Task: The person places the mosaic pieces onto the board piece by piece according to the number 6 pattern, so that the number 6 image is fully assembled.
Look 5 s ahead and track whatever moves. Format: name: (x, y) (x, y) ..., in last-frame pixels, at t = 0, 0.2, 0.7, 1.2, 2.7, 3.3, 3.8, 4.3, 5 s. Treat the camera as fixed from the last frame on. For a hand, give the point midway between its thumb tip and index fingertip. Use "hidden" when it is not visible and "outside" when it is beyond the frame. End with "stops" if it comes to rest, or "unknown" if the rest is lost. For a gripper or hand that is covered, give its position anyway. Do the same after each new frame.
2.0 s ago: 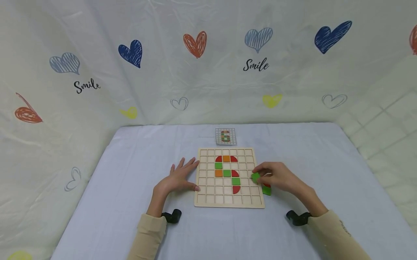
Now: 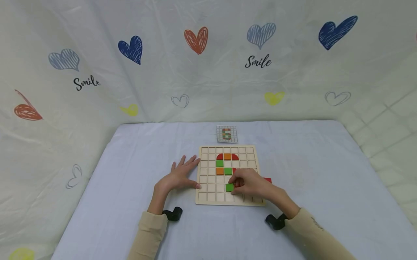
red quarter-circle tile: (268, 181) (268, 181) (268, 181) hidden (267, 180) (268, 180) (266, 178) (266, 175) (256, 173)
right hand: (236, 190) (236, 190) (235, 190) (245, 187) (274, 181) (275, 183) (270, 182) (268, 179) (259, 176)

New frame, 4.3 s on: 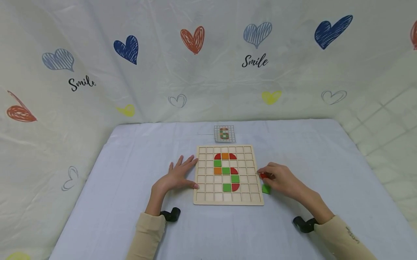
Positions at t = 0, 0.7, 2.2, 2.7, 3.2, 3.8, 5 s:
red quarter-circle tile: (263, 175) (254, 173) (222, 182) (218, 187) stops
right hand: (266, 178) (256, 175) (226, 184) (221, 186) (222, 189) (223, 189) (258, 183)

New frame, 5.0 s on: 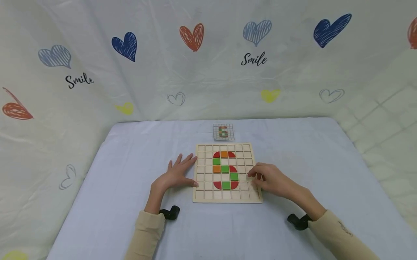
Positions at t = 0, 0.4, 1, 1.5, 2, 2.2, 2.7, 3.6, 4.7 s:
green square tile: hidden (265, 187) (264, 186) (264, 184) (263, 181) (261, 180) (253, 177) (234, 174) (220, 175)
right hand: (257, 180) (268, 184) (268, 188) (266, 186) (266, 185) (264, 183) (259, 179) (241, 174) (227, 176)

